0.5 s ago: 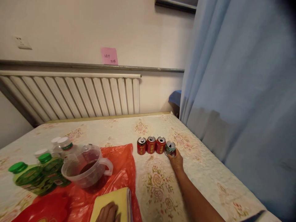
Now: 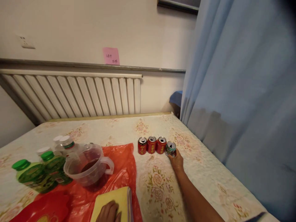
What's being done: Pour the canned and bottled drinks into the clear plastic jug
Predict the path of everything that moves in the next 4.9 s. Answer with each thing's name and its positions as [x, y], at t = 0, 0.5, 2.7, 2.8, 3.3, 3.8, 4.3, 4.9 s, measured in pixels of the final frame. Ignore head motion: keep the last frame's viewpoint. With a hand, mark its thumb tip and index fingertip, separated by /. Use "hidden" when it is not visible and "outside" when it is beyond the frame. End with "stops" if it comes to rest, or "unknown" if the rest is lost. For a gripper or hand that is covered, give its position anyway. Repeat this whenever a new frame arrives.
green drink can: [171, 149] [170, 150] hidden hidden [116, 180] stops
red drink can: [89, 151] [89, 151] [89, 151] [89, 151] [89, 151] [89, 158] [83, 138] [20, 217]
right hand: [169, 154]/[172, 148] [170, 156]/[176, 150] [97, 146]/[97, 144] [93, 147]/[92, 145] [85, 152]/[84, 145] [85, 158]/[84, 154] [74, 139]/[79, 133] outside

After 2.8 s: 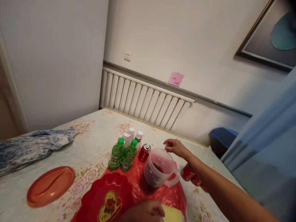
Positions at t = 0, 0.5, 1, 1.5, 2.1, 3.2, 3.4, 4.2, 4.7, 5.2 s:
red drink can: [144, 153] [144, 153] [144, 153] [156, 136] [131, 181] [124, 177] stops
clear plastic jug: [158, 169] [158, 169] [158, 169] [158, 169] [158, 169] [158, 169] [158, 170] [157, 169] [153, 181] [152, 184]
left hand: outside/[163, 217] [144, 206]/[150, 202] [143, 200]/[147, 195] [136, 182]/[138, 179] [117, 201]/[130, 170] [121, 191]/[124, 168] stops
right hand: [166, 149]/[164, 146] [148, 148]/[146, 141] [147, 154]/[143, 149] [159, 136]/[158, 132] [140, 186]/[132, 177] [179, 170]/[176, 174] [176, 169]/[174, 179] [175, 156]/[181, 170] [167, 160]/[176, 172] [160, 161]/[171, 170]

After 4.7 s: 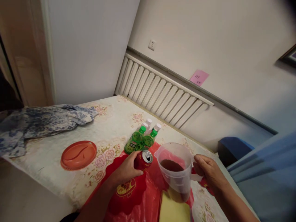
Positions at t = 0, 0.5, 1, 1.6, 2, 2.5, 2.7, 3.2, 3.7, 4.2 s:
right hand: [193, 154]/[201, 168] [186, 154]/[196, 166] [184, 153]/[194, 162] [183, 152]/[194, 160] stops

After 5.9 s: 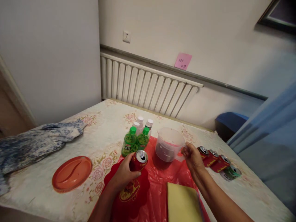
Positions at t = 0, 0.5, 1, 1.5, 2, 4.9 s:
red drink can: [139, 161] [140, 162] [140, 162] [156, 183] [218, 221] [250, 181]
left hand: [138, 172]/[138, 153] [139, 173]/[139, 153] [139, 174]/[139, 154] [158, 199]/[153, 170] outside/[207, 200] unknown
right hand: [186, 142]/[188, 151] [188, 148]/[190, 157] [188, 150]/[186, 157] [195, 177]/[195, 168] outside/[203, 201] [243, 185]/[246, 183]

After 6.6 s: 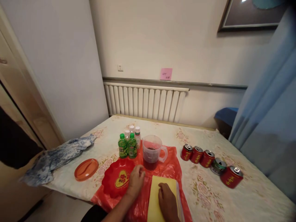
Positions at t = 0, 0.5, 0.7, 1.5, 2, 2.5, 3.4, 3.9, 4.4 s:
green plastic bottle: [132, 147] [132, 147] [134, 147] [132, 146] [139, 168] [141, 184] [144, 179] [148, 185] [151, 194]
green bottle cap: [132, 135] [132, 135] [133, 135] [132, 133] [137, 153] [141, 169] [147, 167] [155, 172] [163, 184]
left hand: [142, 172]/[144, 170] [133, 138]/[129, 133] [135, 134]/[132, 131] [133, 134]/[133, 132] [138, 157]/[139, 152] [141, 173]/[143, 168] [146, 190]/[140, 174] [145, 200]/[144, 181] [146, 209]/[146, 189]

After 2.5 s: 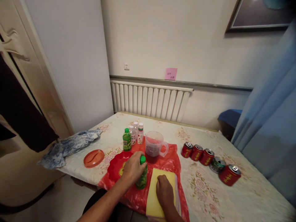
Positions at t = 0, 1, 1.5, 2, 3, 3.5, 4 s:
green plastic bottle: [142, 173] [145, 170] [148, 176] [151, 184] [152, 188] [150, 188] [145, 187]
green bottle cap: [143, 159] [149, 159] [156, 164] [162, 174] [166, 179] [166, 180] [166, 184]
left hand: [143, 162]/[145, 158] [146, 178]/[142, 165] [146, 186]/[145, 171] [146, 194]/[146, 178] [146, 201]/[148, 182] [145, 203]/[147, 183] [143, 201]/[143, 182]
right hand: [161, 181]/[158, 183] [161, 181]/[158, 183] [164, 169]/[162, 175] [161, 175]/[159, 169] [165, 183]/[164, 175] [167, 181]/[166, 175] [165, 183]/[167, 180]

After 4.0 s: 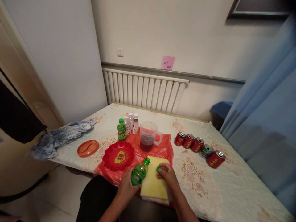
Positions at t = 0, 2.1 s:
green plastic bottle: [140, 173] [130, 177]
left hand: [137, 184]/[137, 168] [134, 184]/[132, 166]
right hand: [158, 168]/[160, 165] [161, 132]/[158, 137]

